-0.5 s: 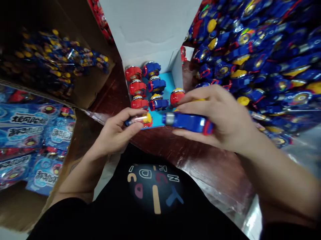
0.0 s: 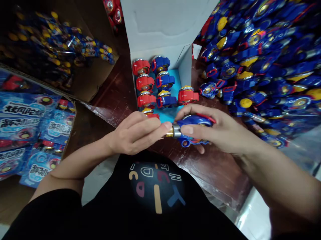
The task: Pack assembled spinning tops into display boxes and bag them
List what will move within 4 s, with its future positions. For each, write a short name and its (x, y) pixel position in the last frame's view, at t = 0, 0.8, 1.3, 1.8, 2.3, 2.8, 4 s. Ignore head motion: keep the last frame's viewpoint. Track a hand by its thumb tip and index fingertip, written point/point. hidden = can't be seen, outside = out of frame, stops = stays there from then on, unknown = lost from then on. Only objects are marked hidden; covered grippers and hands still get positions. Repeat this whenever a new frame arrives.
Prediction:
blue spinning top with launcher: (193, 127) hidden hidden (170, 115) stops
blue spinning top with launcher: hidden (275, 153) (275, 153) (256, 149) (249, 144) (314, 75) (193, 57)
left hand: (159, 131)/(167, 126) (150, 112)/(166, 96) (152, 110)/(162, 95) (169, 122)/(200, 109) (228, 154)/(249, 132) (205, 125)/(228, 132) (189, 68)/(184, 65)
right hand: (177, 131)/(177, 120) (161, 116)/(156, 118) (164, 116)/(157, 114) (244, 144)/(247, 142) (223, 153)/(210, 140) (288, 98)/(283, 44) (251, 109)/(250, 107)

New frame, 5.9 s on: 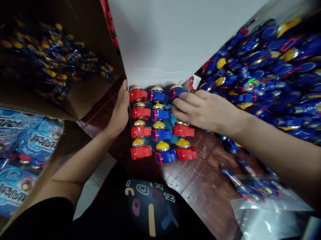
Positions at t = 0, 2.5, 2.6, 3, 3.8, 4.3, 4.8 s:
blue display box with lid: (160, 120) (168, 123) (165, 120) (164, 111) (173, 113) (164, 124) (164, 124)
clear plastic bag: (271, 207) (271, 207) (271, 207) (271, 207) (271, 207) (271, 188) hidden
right hand: (184, 110)/(178, 114) (199, 143)/(204, 140) (194, 134)/(198, 134) (188, 140)/(187, 140) (260, 167)/(309, 159) outside unknown

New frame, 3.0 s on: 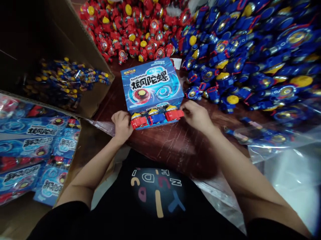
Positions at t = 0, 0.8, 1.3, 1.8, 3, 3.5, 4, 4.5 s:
clear plastic bag: (281, 140) (281, 140) (280, 134) hidden hidden (161, 195) (141, 185) (152, 171)
left hand: (133, 120)/(131, 121) (157, 125)/(171, 102) (210, 94)/(209, 72) outside unknown
right hand: (179, 110)/(179, 111) (241, 107)/(284, 86) outside unknown

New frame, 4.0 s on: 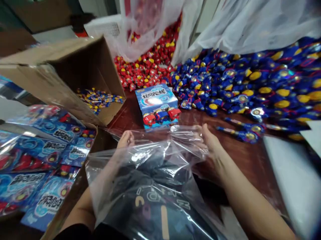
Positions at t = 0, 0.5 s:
clear plastic bag: (155, 173) (164, 169)
left hand: (131, 132)/(131, 139) (151, 140)/(147, 137)
right hand: (199, 127)/(192, 135) (182, 134)/(178, 132)

